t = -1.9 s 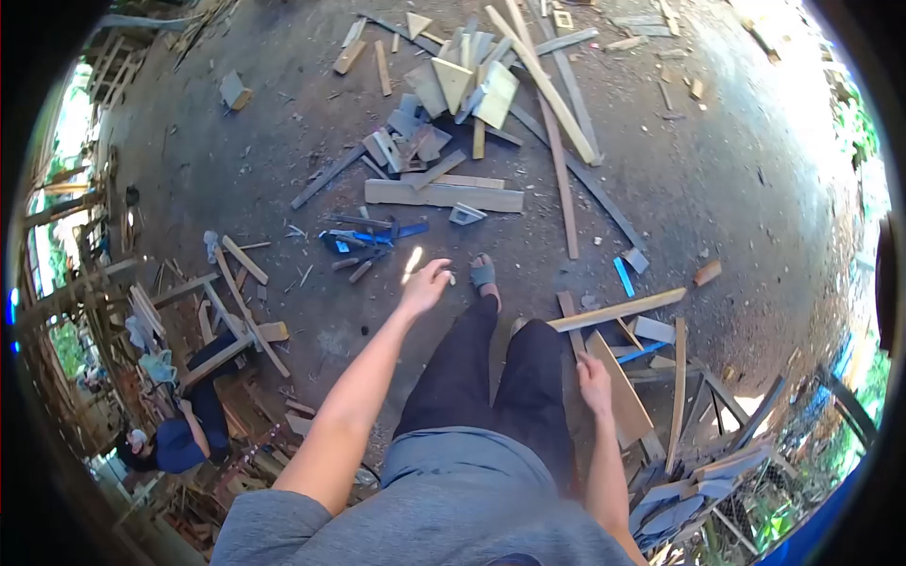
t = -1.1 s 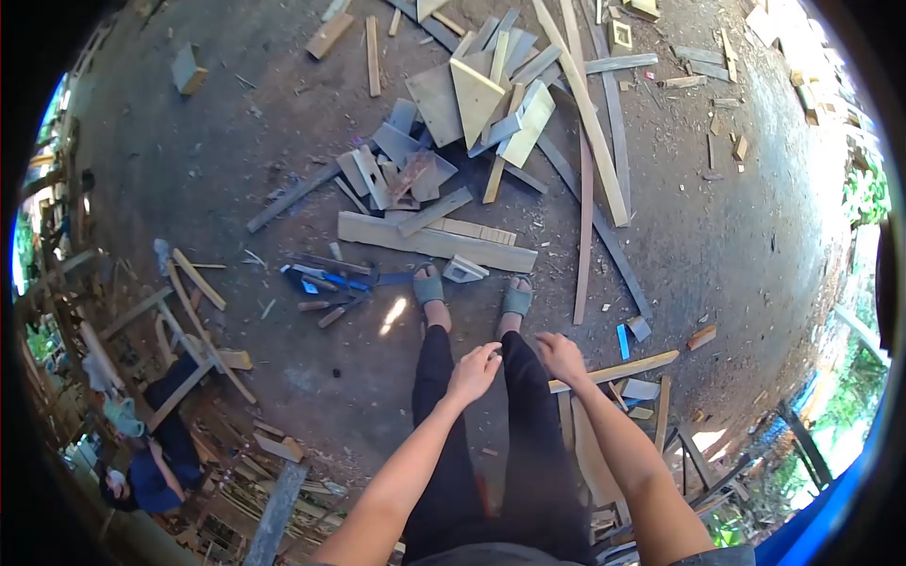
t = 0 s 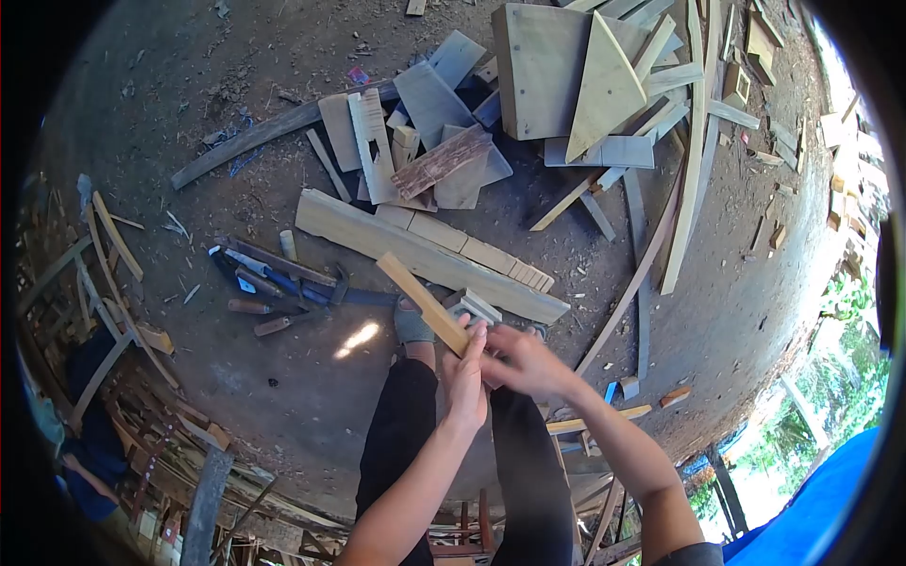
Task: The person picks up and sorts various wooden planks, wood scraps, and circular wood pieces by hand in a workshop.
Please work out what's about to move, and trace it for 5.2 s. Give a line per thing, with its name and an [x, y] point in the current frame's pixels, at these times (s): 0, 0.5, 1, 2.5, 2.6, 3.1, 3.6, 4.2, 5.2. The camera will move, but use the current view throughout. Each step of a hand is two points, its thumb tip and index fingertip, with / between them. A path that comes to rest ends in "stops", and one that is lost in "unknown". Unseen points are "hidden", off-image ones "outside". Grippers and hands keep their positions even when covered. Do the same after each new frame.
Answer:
long notched wooden plank: [429, 307] [458, 319] [455, 329] [462, 321] [468, 320] [445, 313] [420, 347] [417, 349] [449, 333]
bark-edged wood piece: [442, 161] [442, 161] [440, 163] [522, 267] [526, 273] [458, 323] [427, 343] [417, 343] [474, 342]
pale slotted plank with saw cuts: [372, 146] [372, 146] [372, 146] [372, 146] [372, 146] [372, 146] [372, 146] [376, 145] [473, 323]
reddish-brown rectangular board: [462, 173] [462, 173] [462, 173] [462, 173] [462, 173] [462, 173] [471, 198] [521, 226] [521, 226]
left hand: [479, 329]/[474, 317] [488, 327]/[496, 327] [482, 331]/[489, 333] [474, 326]/[491, 323] [466, 328]/[487, 325] [481, 329]/[464, 328] [422, 329]/[434, 332] [412, 328]/[426, 333] [472, 332]/[485, 330]
right hand: [483, 363]/[482, 348] [482, 163]/[474, 169] [454, 144]/[509, 140] [537, 259]/[518, 281] [547, 265]/[525, 286] [480, 343]/[464, 335] [413, 197]/[416, 186] [379, 194]/[402, 194] [518, 392]/[504, 355]

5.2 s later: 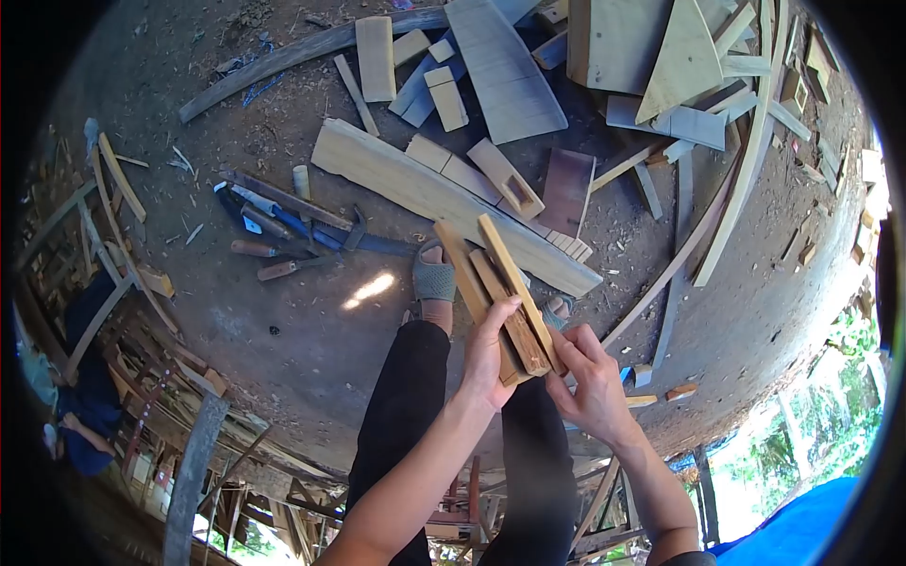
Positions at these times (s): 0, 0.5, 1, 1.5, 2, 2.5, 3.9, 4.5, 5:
long notched wooden plank: [474, 294] [461, 310] [432, 306] [416, 312] [409, 314] [380, 313] [570, 291] [565, 349] [537, 345]
bark-edged wood piece: [510, 311] [498, 313] [472, 308] [456, 313] [446, 316] [417, 312] hidden [540, 360] [510, 356]
pale slotted plank with saw cuts: [518, 290] [520, 295] [466, 278] [439, 285] [431, 294] [390, 287] [514, 287] [519, 342] [485, 338]
short plain wooden plank: [375, 58] [375, 58] [375, 58] [375, 58] [375, 58] [389, 65] [512, 288] [520, 339] [487, 335]
chisel with pale handle: [302, 185] [302, 185] [302, 185] [302, 185] [302, 185] [302, 185] [302, 185] [302, 185] [267, 271]
wood block with rectangular slot: [505, 178] [494, 160] [512, 176] stops
wide grey scored board: [505, 68] [505, 68] [505, 68] [501, 54] [508, 57] [520, 85] stops
left hand: [510, 299]/[524, 298] [501, 291]/[507, 288] [462, 290]/[476, 284] [448, 294]/[470, 284] [439, 299]/[461, 290] [403, 294]/[422, 284] [549, 382]/[506, 294] [307, 218]/[296, 209] [273, 259]/[276, 261]
right hand: [555, 376]/[546, 331] [501, 167]/[502, 136] [511, 201]/[482, 174] [430, 63]/[417, 51] [439, 73]/[428, 67] [373, 92]/[425, 38] [545, 328]/[529, 307] [558, 364]/[539, 337] [524, 361]/[510, 336]

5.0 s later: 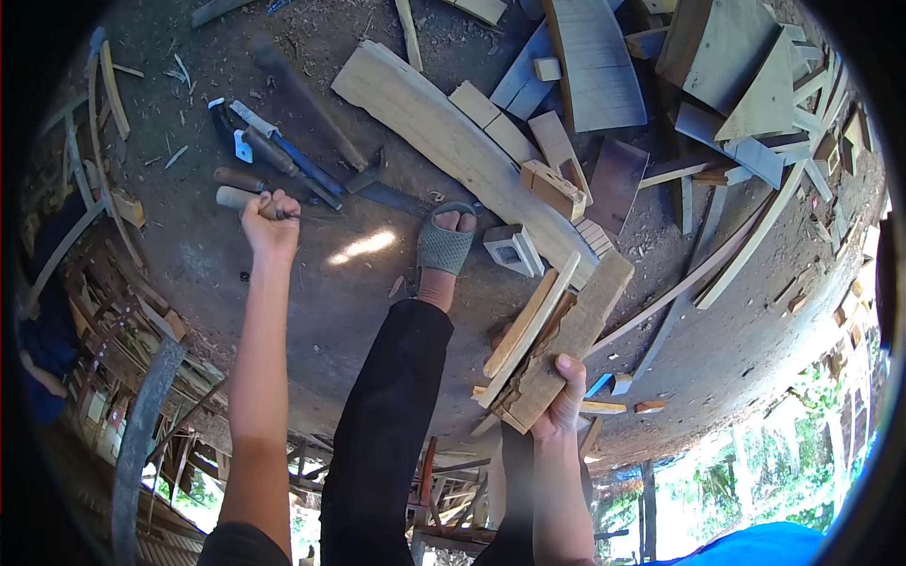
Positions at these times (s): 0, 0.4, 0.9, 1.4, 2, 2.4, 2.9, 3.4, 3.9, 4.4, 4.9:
long notched wooden plank: [569, 344] [580, 349] [588, 365] [596, 359] [587, 338] [584, 334] [618, 351] [628, 372] [538, 397] [571, 361] [566, 398]
bark-edged wood piece: [537, 351] [545, 356] [557, 371] [566, 365] [557, 346] [550, 344] [570, 363] [588, 384] hidden hidden hidden
pale slotted plank with saw cuts: [531, 330] [539, 335] [552, 354] [558, 348] [548, 328] [540, 323] [546, 338] [576, 358] [512, 400] [541, 365] [533, 415]
short plain wooden plank: [520, 324] [527, 332] [542, 353] [551, 344] [536, 321] [524, 317] [525, 342] [564, 369] hidden hidden hidden
chisel with pale handle: [255, 204] [298, 202] [380, 221] [411, 100] [446, 67] stops
hand saw: [337, 178] [337, 178] [337, 178] [337, 178] [337, 178] [317, 172] [390, 22] [391, 189] [496, 178] [586, 187] [578, 205]
left hand: [263, 192]/[265, 195] [274, 161]/[289, 193] [381, 228]/[379, 207] [315, 171]/[314, 162] [261, 150]/[261, 157] [240, 146]/[234, 150] [331, 62]/[339, 24] [499, 264]/[518, 266] [550, 337]/[556, 333] [652, 182]/[659, 175] [454, 76]/[430, 71]
right hand: [557, 360]/[535, 328] [567, 371]/[539, 330] [581, 390]/[553, 346] [591, 383]/[562, 339] [580, 360]/[549, 327] [571, 359]/[539, 325] [561, 418]/[552, 354] [589, 430]/[576, 373] [545, 465]/[553, 387] [561, 432]/[564, 360] [572, 469]/[537, 400]

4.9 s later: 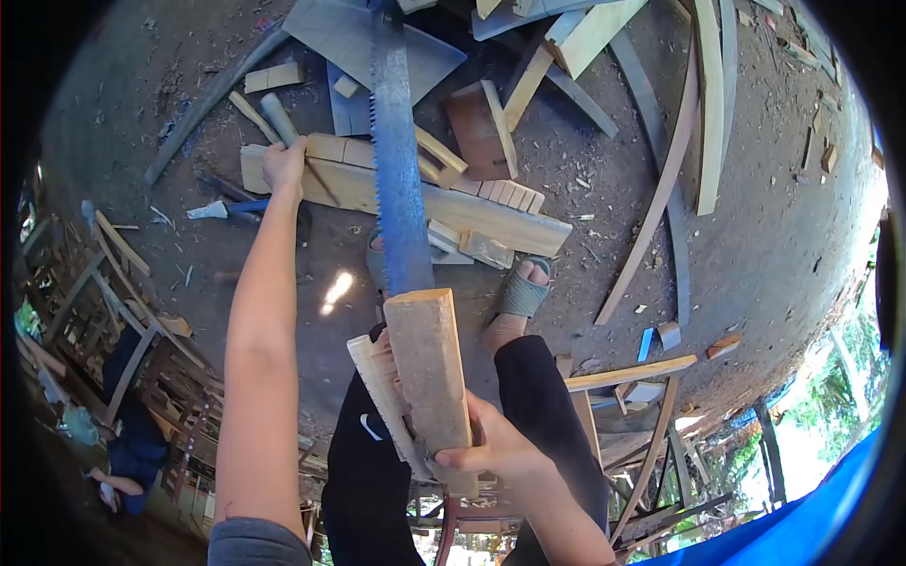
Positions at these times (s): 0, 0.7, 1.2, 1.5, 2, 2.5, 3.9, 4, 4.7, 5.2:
long notched wooden plank: [432, 382] outside outside outside outside outside [582, 561] [582, 561] hidden hidden
pale slotted plank with saw cuts: [388, 403] outside outside outside outside outside hidden hidden hidden hidden
chisel with pale handle: [290, 136] [388, 395] outside outside outside outside hidden hidden hidden hidden
hand saw: [399, 184] [724, 468] outside outside outside outside [583, 551] stops
left hand: [303, 136]/[291, 142] [421, 409]/[390, 421] outside outside outside outside outside outside/[579, 563] outside outside/[447, 560]
right hand: [440, 462]/[419, 389] outside outside outside outside outside [601, 552]/[605, 550] [604, 556]/[610, 553] outside outside

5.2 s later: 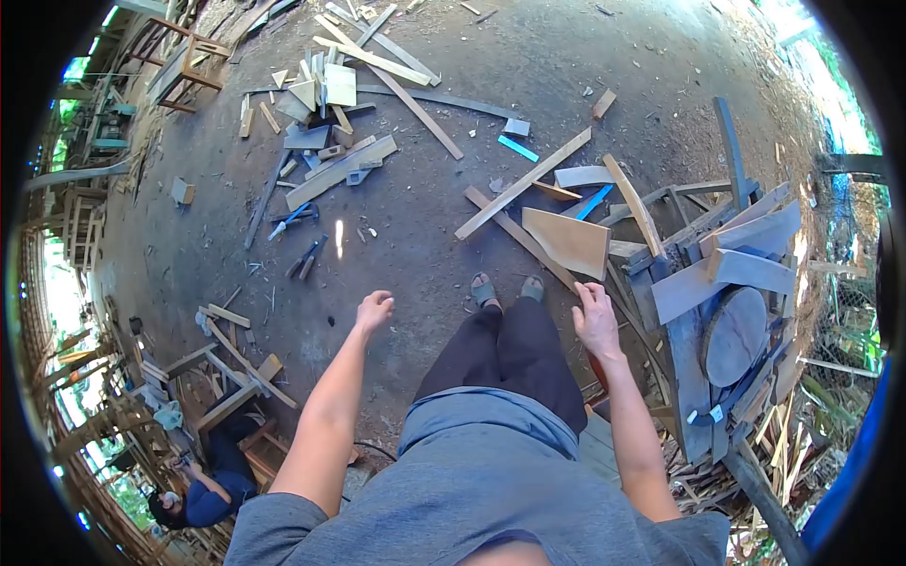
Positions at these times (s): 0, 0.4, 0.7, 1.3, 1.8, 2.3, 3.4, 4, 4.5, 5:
pale square wooden board: [340, 85] [340, 85] [340, 85] [340, 85] [340, 85] [340, 85] [367, 83] [399, 84] [393, 68] [334, 105]
triangular wooden board: [304, 93] [304, 93] [304, 93] [304, 93] [304, 93] [304, 93] [310, 103] [329, 114] [345, 104] [345, 104]
left hand: [391, 299]/[390, 294] [466, 268]/[467, 256] [420, 229]/[417, 221] [334, 198]/[337, 196] [297, 93]/[303, 93] [298, 96]/[300, 97] [309, 85]/[301, 86] [325, 89]/[314, 90] [345, 84]/[342, 96] [313, 92]/[320, 100]
right hand: [577, 310]/[580, 283] [568, 297]/[568, 279] [587, 295]/[585, 284] [532, 168]/[533, 163] [419, 92]/[422, 91] [409, 91]/[413, 92] [367, 65]/[366, 65] [395, 69]/[397, 66] [381, 54]/[387, 54] [332, 80]/[336, 88]

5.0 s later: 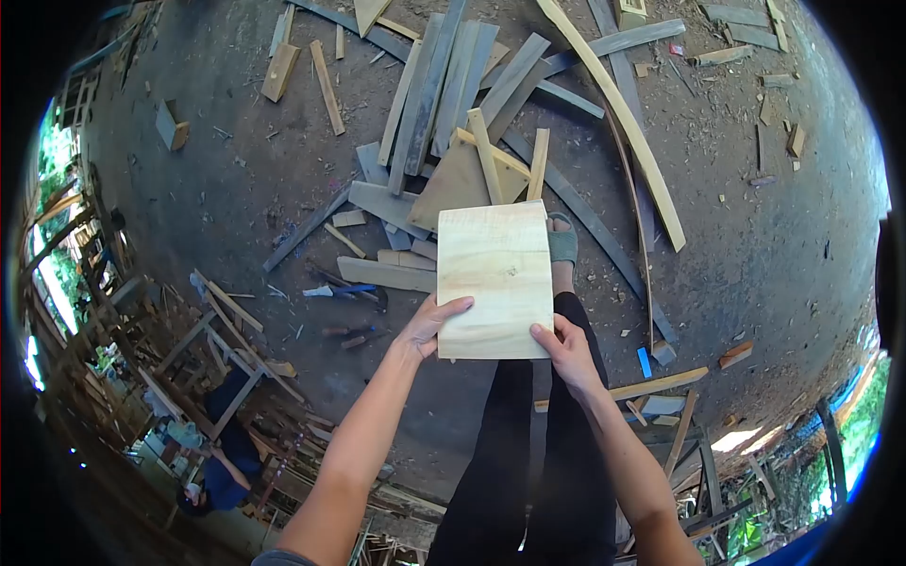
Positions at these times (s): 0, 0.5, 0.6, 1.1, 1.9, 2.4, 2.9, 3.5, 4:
pale square wooden board: [494, 280] [501, 333] [499, 345] [570, 457] outside outside outside outside outside
left hand: [474, 301]/[476, 285] [465, 377]/[477, 363] [471, 396]/[480, 378] [563, 519]/[561, 492] outside outside outside outside outside
right hand: [534, 325]/[529, 319] [611, 427]/[609, 410] [605, 447]/[604, 434] [600, 531]/[593, 513] outside outside outside outside outside

